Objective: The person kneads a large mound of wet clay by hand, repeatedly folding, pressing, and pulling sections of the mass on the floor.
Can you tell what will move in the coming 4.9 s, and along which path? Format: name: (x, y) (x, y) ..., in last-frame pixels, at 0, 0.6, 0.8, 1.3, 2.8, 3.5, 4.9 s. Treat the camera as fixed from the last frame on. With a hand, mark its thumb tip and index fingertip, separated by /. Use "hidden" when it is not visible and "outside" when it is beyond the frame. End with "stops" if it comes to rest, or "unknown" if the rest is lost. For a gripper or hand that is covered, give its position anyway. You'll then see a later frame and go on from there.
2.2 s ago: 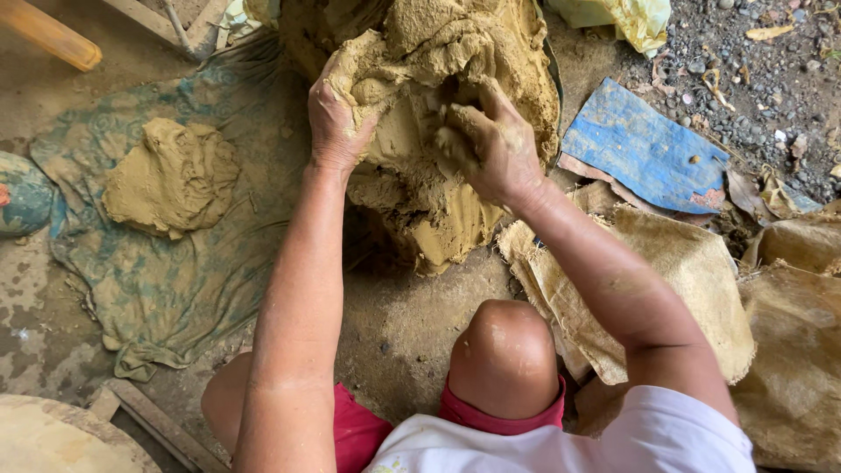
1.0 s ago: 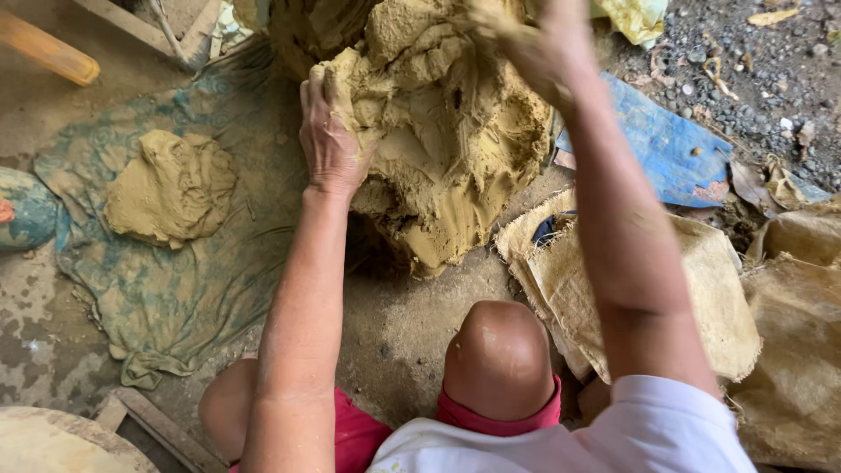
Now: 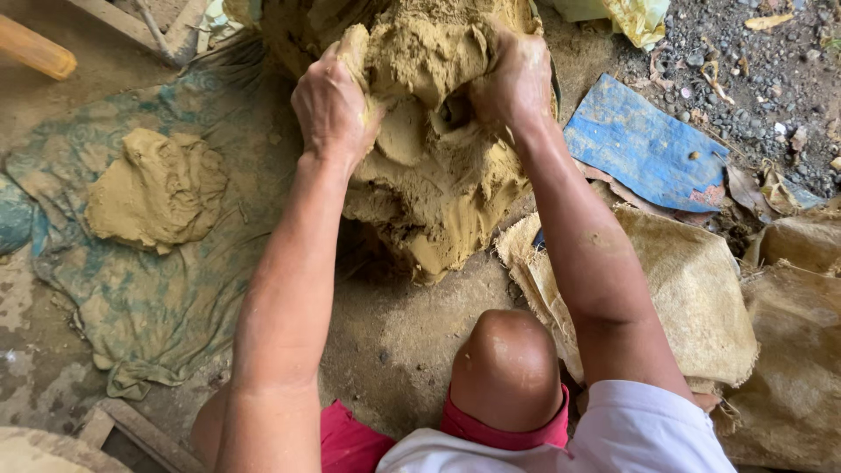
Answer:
rounded lump of wet ochre clay: (423, 68) (431, 159) (432, 108) (429, 133) (174, 193) stops
left hand: (379, 116)/(345, 29) (427, 191)/(417, 125) (388, 112)/(400, 69) (424, 242)/(365, 198) (100, 272)/(46, 238) (380, 142)/(351, 94) (395, 114)/(385, 108)
right hand: (476, 72)/(479, 37) (444, 198)/(438, 129) (456, 122)/(456, 72) (481, 102)/(467, 78) (271, 219)/(224, 197) unknown

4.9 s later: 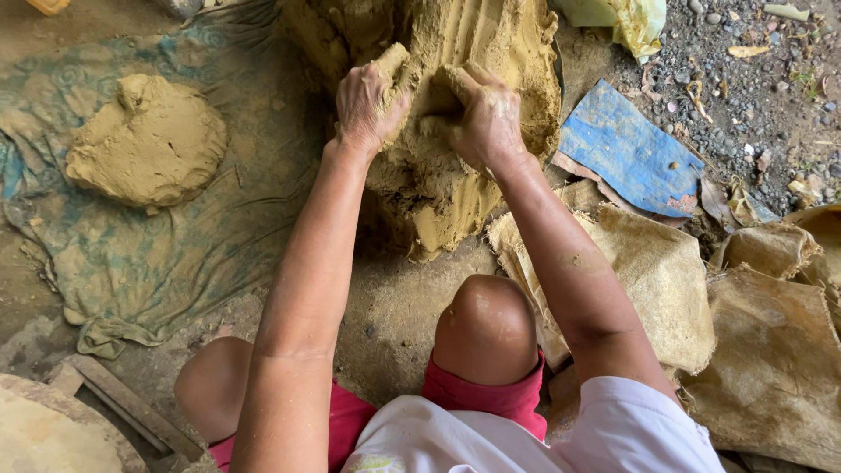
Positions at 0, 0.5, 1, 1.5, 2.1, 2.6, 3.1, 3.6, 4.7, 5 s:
rough chunk of wet ochre clay: (423, 105) (415, 193) (459, 159) (282, 117) (439, 241) (443, 281) (441, 284) (436, 307) (408, 310) (339, 266)
left hand: (403, 82)/(393, 74) (408, 177)/(403, 161) (461, 195)/(419, 171) (326, 117)/(311, 102) (417, 249)/(422, 253) (437, 248)/(440, 258) (442, 218)/(434, 226) (420, 260)/(408, 264) (395, 275)/(389, 266) (317, 235)/(297, 227)
right hand: (431, 119)/(441, 80) (432, 205)/(428, 174) (472, 200)/(485, 165) (525, 149)/(527, 132) (449, 224)/(444, 239) (444, 261)/(445, 267) (440, 252)/(444, 258) (444, 276)/(455, 279) (419, 284)/(440, 276) (352, 257)/(383, 231)

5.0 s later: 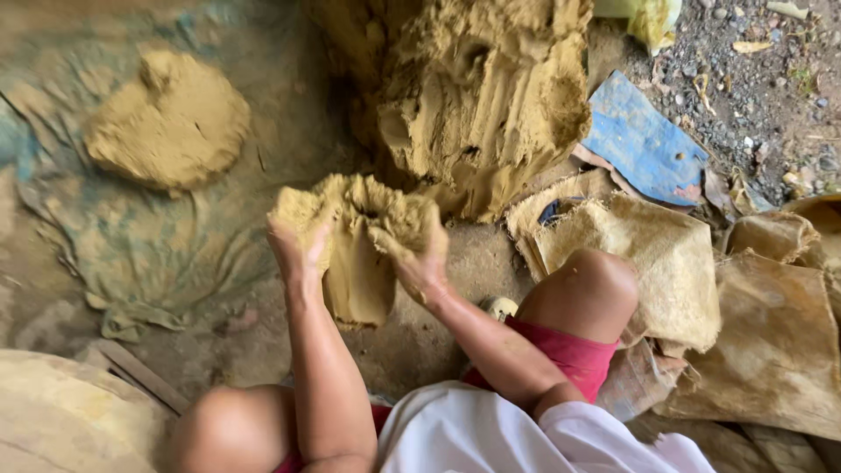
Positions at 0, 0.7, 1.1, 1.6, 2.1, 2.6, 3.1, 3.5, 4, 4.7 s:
rough chunk of wet ochre clay: (357, 243) (473, 104) (473, 104) (465, 92) (483, 95) (483, 86) (479, 80) (487, 88) (491, 78) (466, 53)
left hand: (332, 212)/(310, 203) (400, 100)/(376, 32) (338, 126)/(295, 51) (373, 126)/(349, 73) (446, 132)/(399, 25) (435, 93)/(426, 46) (431, 97)/(417, 51) (432, 106)/(412, 51) (452, 115)/outside (414, 19)/(403, 5)
right hand: (378, 231)/(409, 205) (517, 142)/(550, 78) (549, 117)/(538, 101) (519, 143)/(509, 138) (772, 172)/(736, 154) (519, 123)/(510, 110) (488, 114)/(484, 91) (664, 176)/(668, 170) (520, 129)/(583, 16) (529, 14)/outside

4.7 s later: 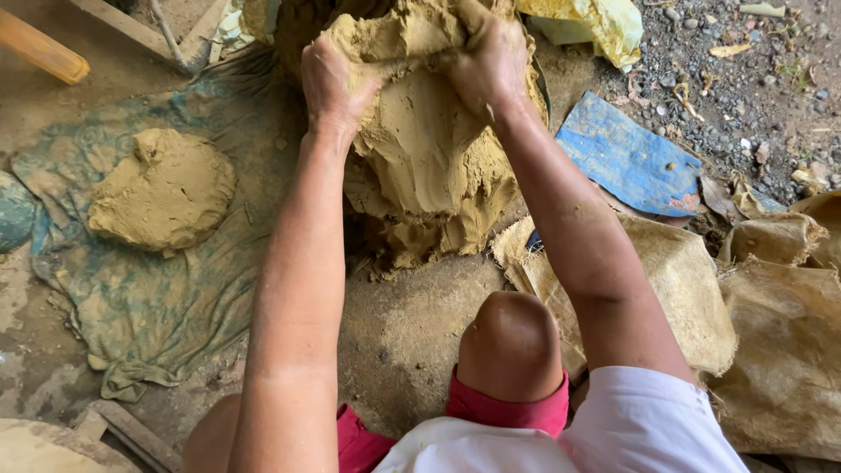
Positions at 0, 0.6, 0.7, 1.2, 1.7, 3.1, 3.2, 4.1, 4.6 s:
right hand: (466, 41)/(449, 11) (421, 179)/(422, 136) (427, 168)/(421, 137) (547, 189)/(544, 185) (494, 142)/(497, 156) (419, 179)/(421, 164) (419, 182)/(421, 167) (526, 129)/(510, 112) (449, 140)/(445, 141)

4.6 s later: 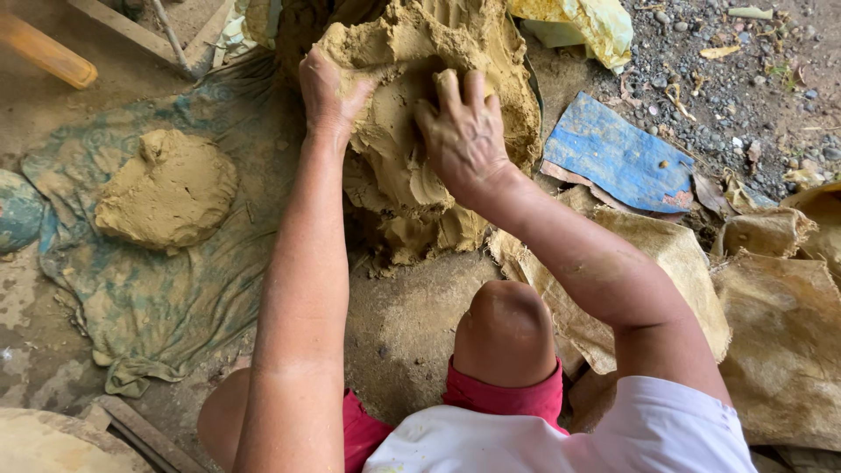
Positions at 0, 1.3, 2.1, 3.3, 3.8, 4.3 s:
rough chunk of wet ochre clay: (410, 85) (409, 85) (407, 112) (403, 136) (403, 146) (408, 145)
left hand: (367, 76)/(345, 64) (379, 77)/(373, 53) (337, 110)/(349, 104) (349, 126)/(327, 97) (370, 135)/(338, 102) (376, 132)/(343, 101)
right hand: (445, 131)/(442, 132) (440, 75)/(439, 52) (434, 136)/(448, 70) (413, 82)/(395, 73) (414, 98)/(419, 122) (424, 102)/(384, 95)

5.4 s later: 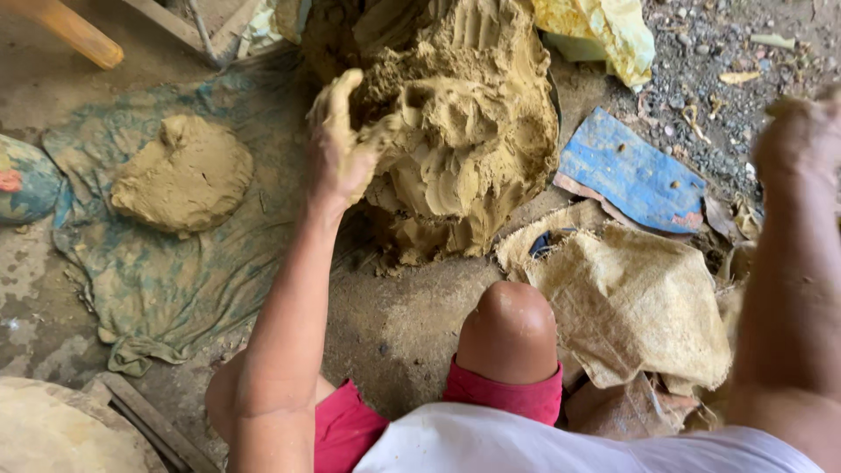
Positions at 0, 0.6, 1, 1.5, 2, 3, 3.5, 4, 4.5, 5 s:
rough chunk of wet ochre clay: (434, 131) (444, 114) (438, 99) (427, 136) (427, 190) (453, 130) (438, 44) (430, 73) (472, 131) (444, 130)
left hand: (394, 117)/(358, 67) (429, 155)/(423, 63) (387, 92)/(390, 81) (407, 166)/(341, 112) (389, 196)/(374, 174) (434, 158)/(426, 80) (413, 63)/(381, 4) (374, 112)/(366, 97) (394, 60)/(408, 55) (442, 173)/(359, 84)
right hand: (747, 102)/(726, 96) (493, 139)/(483, 52) (474, 67)/(466, 67) (475, 118)/(462, 101) (457, 173)/(456, 173) (477, 173)/(492, 85) (486, 53)/(480, 8) (485, 64)/(493, 20) (488, 198)/(504, 155) (477, 183)/(522, 61)

